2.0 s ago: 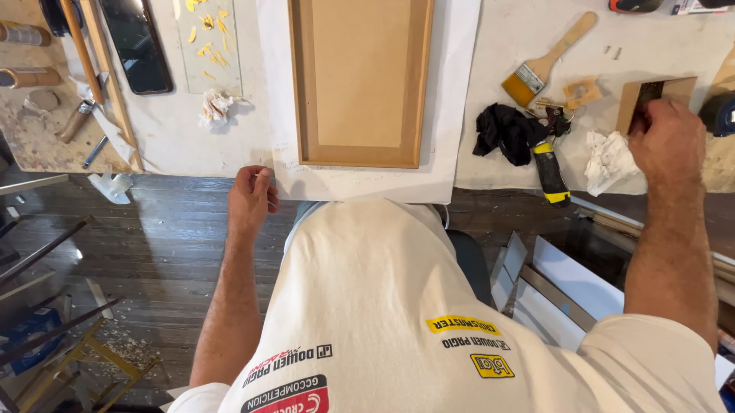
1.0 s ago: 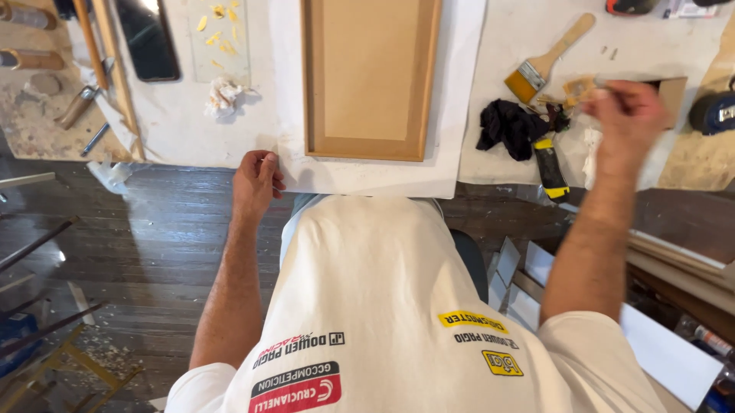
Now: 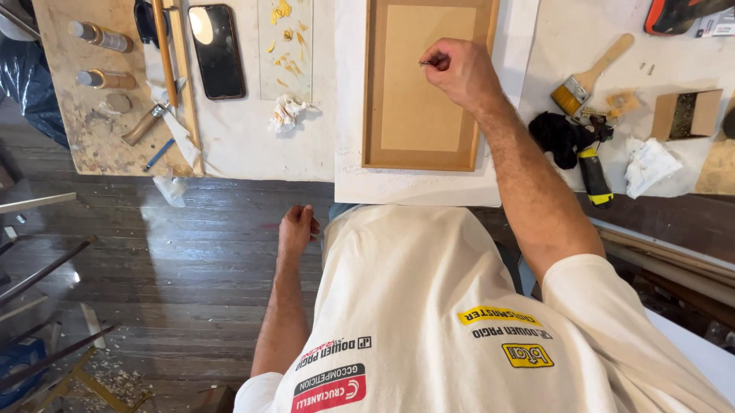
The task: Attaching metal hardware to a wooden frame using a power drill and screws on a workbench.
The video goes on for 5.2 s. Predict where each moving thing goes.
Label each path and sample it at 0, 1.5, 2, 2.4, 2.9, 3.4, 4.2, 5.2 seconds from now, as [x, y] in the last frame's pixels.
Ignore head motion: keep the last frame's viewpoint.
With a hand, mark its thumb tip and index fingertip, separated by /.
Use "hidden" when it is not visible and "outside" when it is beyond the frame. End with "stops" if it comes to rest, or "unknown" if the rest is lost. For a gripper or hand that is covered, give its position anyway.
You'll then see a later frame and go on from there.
left hand: [308, 206]/[313, 216] [306, 224]/[310, 231] [307, 225]/[312, 232] stops
right hand: [428, 68]/[422, 63] [487, 57]/[489, 51] [436, 87]/[433, 76] [434, 90]/[433, 79] [427, 84]/[409, 80] [385, 136]/[385, 137] [432, 79]/[427, 67] [430, 131]/[429, 134]

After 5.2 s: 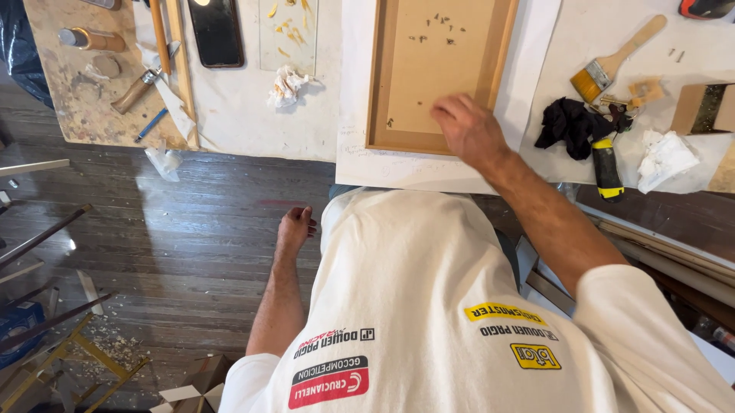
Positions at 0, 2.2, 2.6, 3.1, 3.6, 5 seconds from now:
right hand: [438, 114]/[436, 117] [479, 8]/outside [447, 58]/[452, 33] [452, 50]/[461, 27] [458, 48]/[464, 30] [465, 31]/[467, 28]

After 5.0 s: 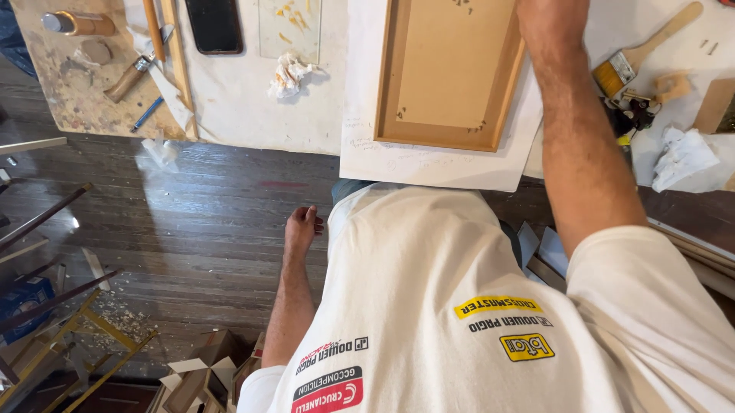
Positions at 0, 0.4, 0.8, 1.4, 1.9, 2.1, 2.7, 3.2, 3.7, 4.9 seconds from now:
wooden frame with backing board: [451, 44] [451, 44] [451, 44] [451, 44] [451, 44] [452, 36] [446, 36] [453, 32] [452, 29] [458, 22]
large white paper sheet: [433, 166] [433, 166] [433, 166] [433, 166] [433, 166] [432, 162] [428, 162] [434, 159] [440, 140] [439, 143]
left hand: [314, 207]/[316, 214] [308, 201]/[311, 208] [311, 182]/[314, 189] [371, 151]/[361, 98] [381, 147]/[377, 100] [381, 138]/[376, 95] [348, 159]/[332, 156] [351, 155]/[340, 151] [354, 139]/[342, 136] [335, 180]/[330, 174]
right hand: [488, 16]/[491, 13] [517, 10]/outside [536, 77]/[540, 67] [512, 110]/[517, 109] [484, 159]/[510, 134] [490, 151]/[510, 122] [512, 181]/[524, 177] [510, 175]/[513, 173] [520, 156]/[523, 155] [494, 18]/outside

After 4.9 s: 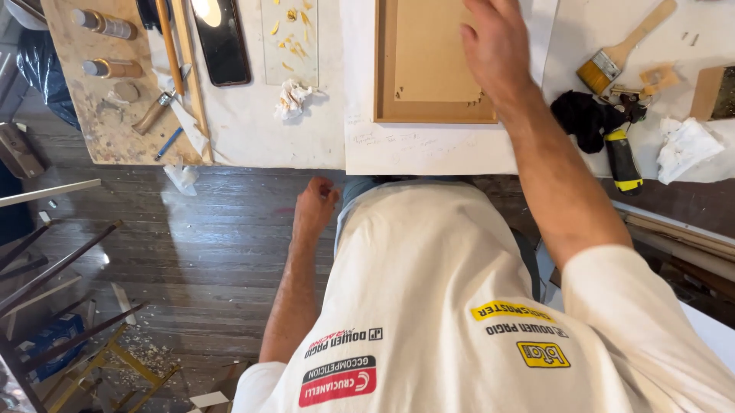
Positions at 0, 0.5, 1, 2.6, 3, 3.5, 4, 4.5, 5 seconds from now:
left hand: [335, 192]/[332, 188] [329, 224]/[328, 222] [317, 219]/[318, 218] [329, 220]/[328, 220] [336, 209]/[339, 205] [356, 196]/[357, 193] [359, 217]/[356, 217] [341, 191]/[343, 191] [338, 207]/[331, 208]
right hand: [469, 30]/[469, 3] [420, 67]/[403, 63] outside/[451, 7] outside [587, 101]/[593, 95] [501, 111]/[514, 107] [501, 89]/[501, 90] outside unknown

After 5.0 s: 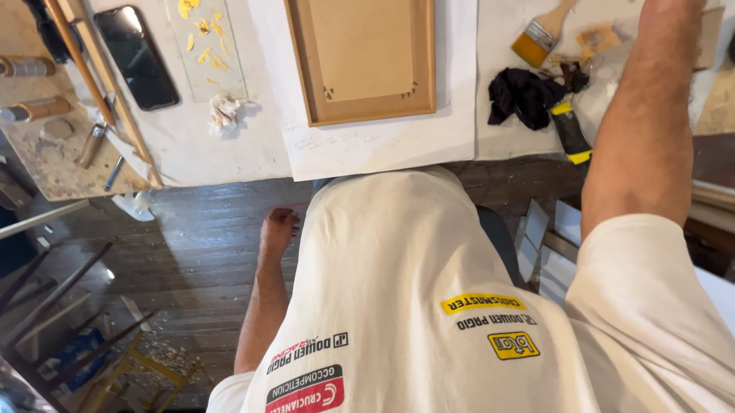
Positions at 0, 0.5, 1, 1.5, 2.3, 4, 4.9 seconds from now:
orange and black cordless drill: hidden [612, 19] [505, 110] [509, 110] outside outside outside
left hand: [295, 213]/[291, 213] [297, 218]/[294, 218] [297, 202]/[296, 203] [293, 191]/[292, 195] [270, 216]/[273, 212] [324, 207]/[324, 206] [308, 202]/[311, 201]

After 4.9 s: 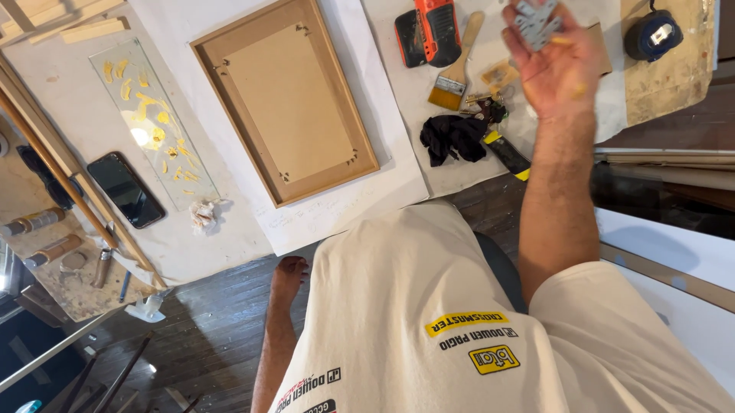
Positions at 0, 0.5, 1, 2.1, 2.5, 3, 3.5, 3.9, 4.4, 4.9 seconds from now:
bunch of metal L-brackets: [535, 23] [356, 123] [298, 113] [301, 117] hidden hidden hidden hidden hidden hidden
single metal L-bracket: hidden hidden hidden [290, 197] [272, 199] [272, 202] [277, 200] stops
left hand: [302, 263]/[305, 261] [308, 267]/[311, 266] [304, 279]/[310, 278] [260, 230]/[257, 224] [262, 229]/[264, 245] [271, 224]/[261, 216] [283, 206]/[265, 188] [282, 205]/[267, 190] [283, 208]/[261, 194] [281, 208]/[262, 204]
right hand: [553, 29]/outside [358, 121]/[347, 110] [292, 113]/[293, 105] [297, 193]/[295, 187] [285, 202]/[284, 199] [283, 202]/[282, 194] [288, 205]/[284, 196] stops

